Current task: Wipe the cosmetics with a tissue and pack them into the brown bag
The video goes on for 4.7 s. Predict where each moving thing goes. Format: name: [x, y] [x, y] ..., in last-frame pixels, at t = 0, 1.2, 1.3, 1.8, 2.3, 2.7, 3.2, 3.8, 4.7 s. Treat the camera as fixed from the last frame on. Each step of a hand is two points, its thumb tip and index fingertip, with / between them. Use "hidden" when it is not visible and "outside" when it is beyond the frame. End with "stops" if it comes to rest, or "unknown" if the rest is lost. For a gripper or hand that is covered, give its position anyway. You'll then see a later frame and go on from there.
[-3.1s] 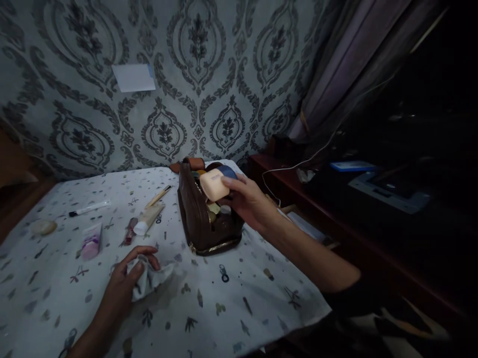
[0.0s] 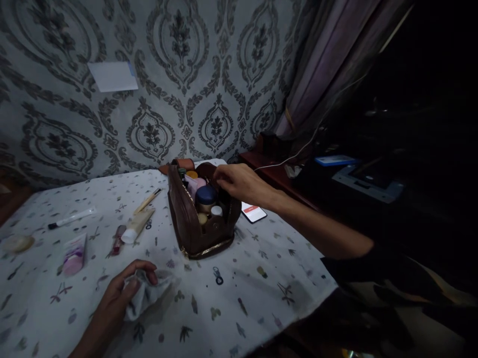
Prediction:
white tissue: [146, 292] [145, 291] [146, 289] [149, 281] [148, 281] [147, 285] [148, 284] [148, 293] [150, 291]
left hand: [140, 274]/[151, 272] [142, 270]/[152, 269] [140, 269]/[152, 268] [144, 260]/[155, 261] [144, 259]/[156, 261] [143, 262]/[154, 263] [144, 263]/[156, 265] [145, 272]/[157, 274] [149, 268]/[159, 271]
right hand: [220, 182]/[214, 181] [186, 165]/[182, 169] [185, 166]/[178, 170] [187, 173]/[182, 171] [187, 176]/[182, 173] [193, 170]/[185, 170] [195, 173]/[188, 172] [185, 174]/[187, 171] [189, 169]/[187, 170]

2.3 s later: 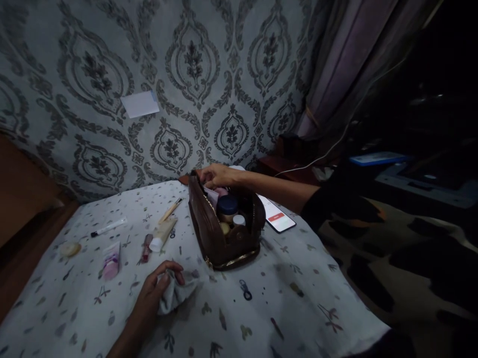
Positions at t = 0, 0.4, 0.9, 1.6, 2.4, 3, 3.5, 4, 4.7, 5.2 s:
white tissue: [176, 291] [174, 295] [175, 295] [176, 304] [178, 302] [177, 300] [165, 304] [163, 274] [161, 246] [149, 274]
slim beige tube with silver cap: [170, 210] [170, 210] [170, 210] [170, 210] [170, 210] [170, 210] [170, 210] [171, 212] [161, 216] [160, 255]
left hand: [172, 269]/[181, 272] [170, 272]/[179, 274] [172, 273]/[182, 276] [173, 283]/[183, 285] [176, 279]/[185, 282] [176, 279]/[186, 283] [165, 273]/[177, 280] [162, 212]/[162, 209] [164, 226]/[165, 224] [155, 257]/[148, 250]
right hand: [207, 187]/[201, 184] [212, 181]/[205, 181] [214, 184]/[207, 183] [205, 185]/[206, 182] [208, 180]/[206, 181] [211, 188]/[207, 186] [211, 188]/[208, 182] [210, 106]/[220, 113] [170, 269]/[169, 252] [159, 292]/[168, 274]

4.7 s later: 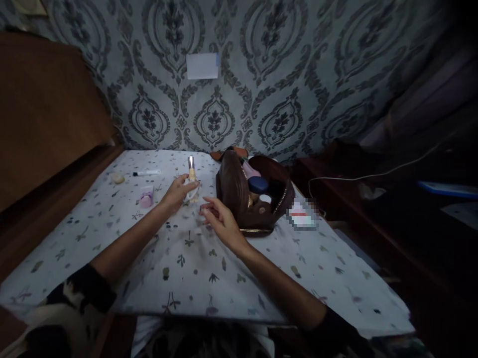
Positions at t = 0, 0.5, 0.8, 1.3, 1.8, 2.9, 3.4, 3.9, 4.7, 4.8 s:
white tissue: [191, 195] [182, 209] [169, 202] [168, 204] [180, 218] hidden hidden hidden [221, 236] [220, 235]
slim beige tube with silver cap: [192, 175] [185, 203] [181, 220] [181, 216] [180, 200] [196, 223] [203, 249] [249, 238] [294, 170] [293, 167]
left hand: [199, 180]/[197, 180] [190, 198]/[183, 192] [167, 190]/[166, 189] [160, 184]/[172, 191] [188, 200]/[188, 203] [199, 226]/[202, 220] [203, 235]/[209, 234] unknown
right hand: [202, 209]/[201, 199] [188, 222]/[194, 215] [182, 232]/[186, 228] [184, 232]/[187, 229] [190, 223]/[193, 218] [201, 219]/[202, 218] [226, 244]/[216, 233] [262, 241]/[262, 218] [315, 157]/[324, 150] [313, 154]/[317, 148]

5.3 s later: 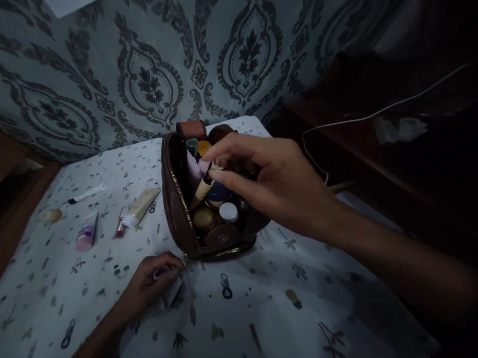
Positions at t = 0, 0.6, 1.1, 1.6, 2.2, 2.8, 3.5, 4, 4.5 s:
white tissue: [170, 285] [172, 286] [170, 290] [163, 291] [143, 284] [123, 278] [103, 273] [89, 270] [91, 263]
slim beige tube with silver cap: [205, 185] [197, 184] [197, 181] stops
cream tube with white cap: [140, 208] [140, 208] [140, 208] [140, 208] [141, 204] [134, 247] [124, 294] [111, 280] [109, 294]
left hand: [177, 268]/[181, 272] [179, 268]/[183, 273] [178, 270]/[183, 272] [175, 268]/[182, 271] [139, 217]/[135, 199] [122, 275]/[125, 246] [112, 275]/[116, 250] [60, 255]/[97, 241] [62, 252]/[102, 263]
right hand: [213, 170]/[204, 167] [203, 168]/[193, 164] [209, 171]/[195, 161] [219, 186]/[206, 190] [128, 322]/[129, 331] [121, 265]/[125, 248] [87, 345]/[114, 293] [95, 318]/[119, 291] [82, 345]/[112, 302]

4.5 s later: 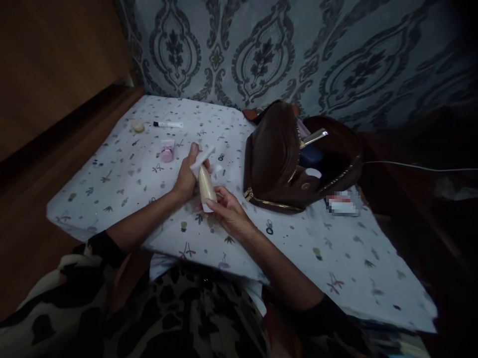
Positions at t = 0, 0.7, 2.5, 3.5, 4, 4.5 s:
white tissue: [203, 162] [216, 178] hidden [219, 199] [218, 199] [227, 201]
cream tube with white cap: [206, 188] [215, 180] [328, 169] [331, 116] [324, 123] [322, 133]
left hand: [195, 143]/[205, 167] [227, 177]/[219, 155] unknown
right hand: [205, 199]/[208, 193] [214, 194]/[207, 191] [331, 173]/[295, 167] [330, 120]/[338, 109] [328, 131]/[330, 126] [353, 120]/[338, 117]

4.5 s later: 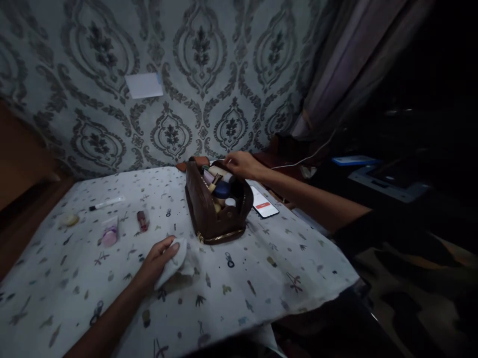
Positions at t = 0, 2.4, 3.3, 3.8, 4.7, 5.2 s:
white tissue: [176, 262] hidden [138, 233] [147, 231] [164, 227] [153, 230]
thin white tube with black cap: [106, 203] [171, 251] [156, 254] [163, 231] [170, 230] [169, 236]
right hand: [229, 166]/[224, 165] [160, 262]/[161, 260] [149, 274]/[154, 264] [159, 253]/[161, 249] [159, 252]/[166, 248] [159, 256]/[171, 254]

